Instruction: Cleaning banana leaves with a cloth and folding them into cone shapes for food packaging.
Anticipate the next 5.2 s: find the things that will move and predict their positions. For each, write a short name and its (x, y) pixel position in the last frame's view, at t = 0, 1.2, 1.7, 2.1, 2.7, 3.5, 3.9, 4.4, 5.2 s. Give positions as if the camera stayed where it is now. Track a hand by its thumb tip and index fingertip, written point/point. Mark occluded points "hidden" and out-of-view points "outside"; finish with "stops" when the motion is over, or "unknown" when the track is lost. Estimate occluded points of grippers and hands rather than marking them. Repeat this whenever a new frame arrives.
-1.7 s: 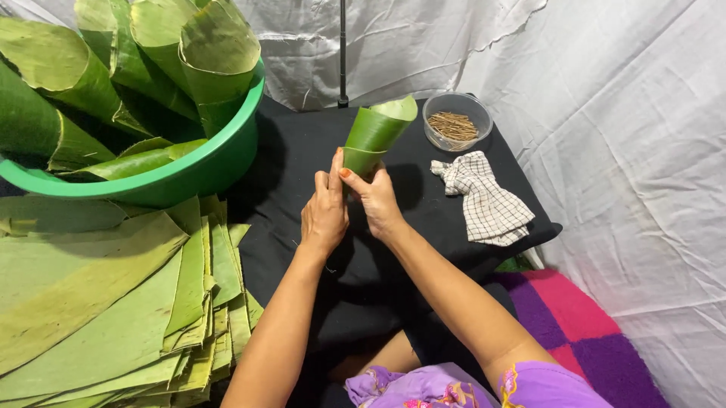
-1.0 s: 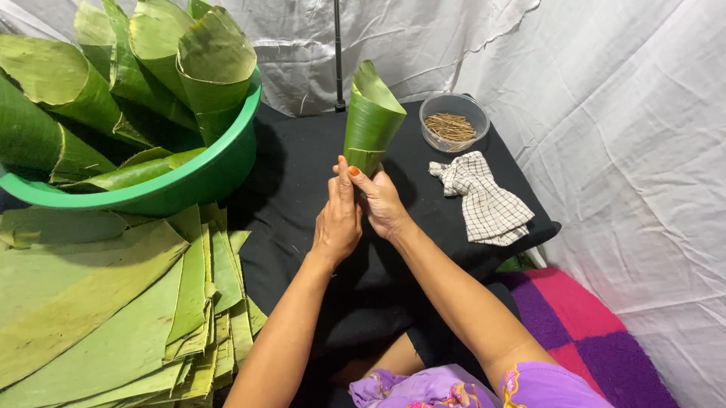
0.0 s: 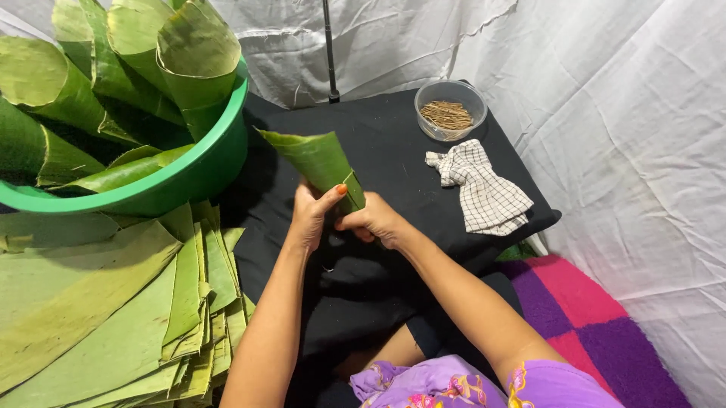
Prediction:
banana leaf cone: (329, 172) (385, 144) (377, 121) (376, 121) (388, 118) (389, 123) (392, 121) (393, 115) (399, 115)
small wooden pin: hidden hidden hidden hidden hidden hidden (417, 127) (403, 146) (401, 148)
left hand: (349, 188)/(331, 166) (395, 178)/(404, 179) (406, 147)/(387, 146) (405, 139)/(393, 136) (396, 129)/(383, 124) (394, 141)/(388, 129) (392, 139)/(391, 129) (390, 136)/(388, 123) (391, 135)/(401, 133)
right hand: (338, 226)/(347, 217) (384, 214)/(384, 221) (395, 181)/(394, 181) (410, 174)/(399, 170) (436, 128)/(433, 126) (431, 128)/(434, 132) (425, 129)/(417, 119) (406, 153)/(407, 149) (404, 152)/(404, 149)

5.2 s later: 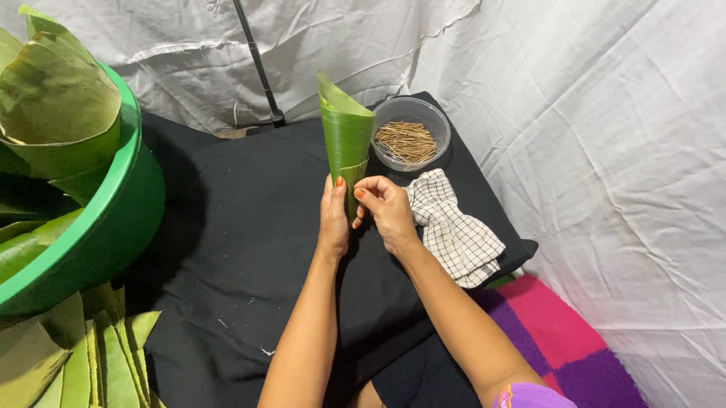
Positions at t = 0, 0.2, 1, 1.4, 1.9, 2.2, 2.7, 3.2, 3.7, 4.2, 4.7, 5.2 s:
banana leaf cone: (347, 150) (351, 152) (358, 152) (355, 149) (357, 161) (338, 195) (339, 233) (320, 214) (308, 222) (306, 235) (320, 252) (318, 252)
left hand: (337, 177)/(353, 169) (342, 180)/(350, 166) (350, 185)/(351, 165) (348, 181)/(355, 166) (335, 182)/(345, 175) (308, 222)/(320, 229) (265, 278)/(266, 255) (243, 269)/(230, 245) (234, 274)/(224, 255) (220, 275)/(205, 252) (232, 272)/(228, 256) (224, 277)/(211, 253)
right hand: (356, 191)/(356, 187) (358, 191)/(358, 187) (362, 186)/(365, 183) (367, 178)/(368, 176) (378, 172)/(371, 153) (388, 174)/(358, 173) (370, 203)/(360, 188) (373, 201)/(351, 207) (387, 201)/(369, 197) (371, 221)/(372, 188) (375, 221)/(375, 210) (382, 214)/(364, 195)

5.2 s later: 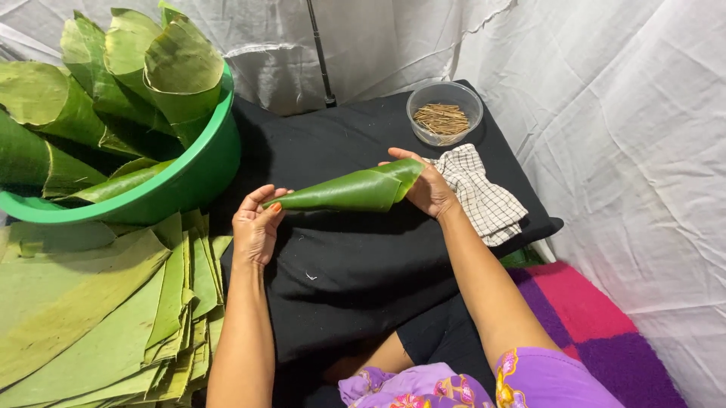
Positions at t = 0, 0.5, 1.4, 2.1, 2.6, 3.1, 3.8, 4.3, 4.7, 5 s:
banana leaf cone: (354, 190) (345, 185) (341, 178) (338, 176) (350, 203) (320, 214) (365, 160) (366, 193) (369, 203) (368, 214)
left hand: (279, 204)/(271, 186) (269, 204)/(258, 196) (268, 206)/(266, 191) (269, 208)/(259, 191) (303, 220)/(307, 201) (308, 218)/(314, 207) (308, 218)/(311, 201) (287, 209)/(284, 194) (278, 217)/(271, 205) (266, 229)/(253, 214)
right hand: (408, 159)/(394, 147) (398, 169)/(392, 154) (396, 174)/(402, 168) (386, 169)/(388, 159) (386, 168)/(378, 151) (307, 183)/(297, 171) (411, 114)/(402, 110) (432, 166)/(413, 165) (437, 177)/(425, 179) (432, 179)/(411, 180)

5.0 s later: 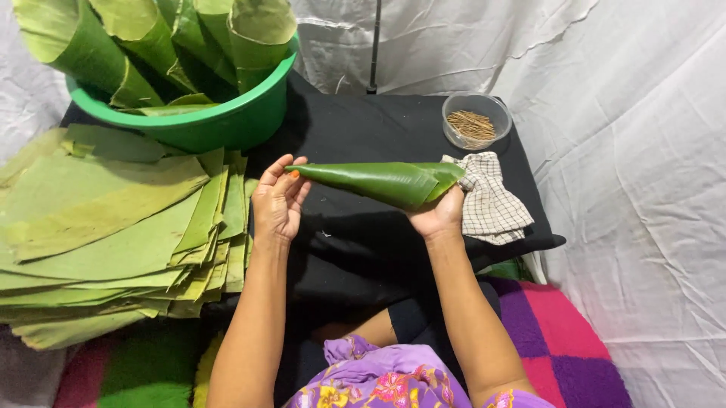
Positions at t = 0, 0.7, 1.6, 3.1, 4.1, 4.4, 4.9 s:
banana leaf cone: (386, 182) (313, 156) (251, 134) (150, 21) (160, 36) (152, 27) (162, 20)
banana leaf cone: (176, 110) (176, 110) (176, 110) (176, 110) (125, 74) (111, 59) (174, 98)
left hand: (295, 173)/(286, 158) (214, 174)/(194, 166) (155, 155)/(125, 143) (118, 30)/(140, 47) (89, 35)/(104, 48) (56, 9)/(69, 19) (135, 87)/(140, 78)
right hand: (448, 167)/(430, 163) (411, 145)/(368, 139) (319, 124)/(295, 114) outside (173, 14)/(163, 10) (158, 6)/outside outside

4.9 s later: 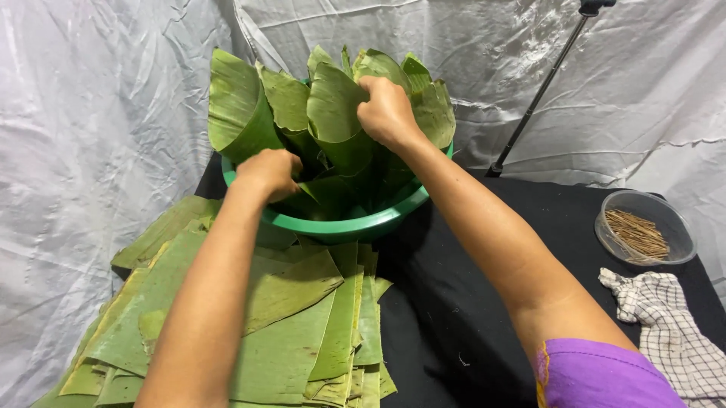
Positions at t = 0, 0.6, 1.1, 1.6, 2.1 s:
banana leaf cone: (343, 130) (345, 131) (350, 122) (298, 142) (289, 140)
banana leaf cone: (323, 193) (333, 185) (297, 182) (262, 175) (258, 175)
left hand: (295, 186)/(298, 173) (309, 179)/(326, 167) (269, 149)/(303, 159) (243, 157)/(227, 143) (234, 156)/(206, 129)
right hand: (367, 108)/(357, 97) (373, 110)/(364, 102) (381, 94)/(366, 86) (311, 118)/(313, 110) (292, 117)/(311, 109)

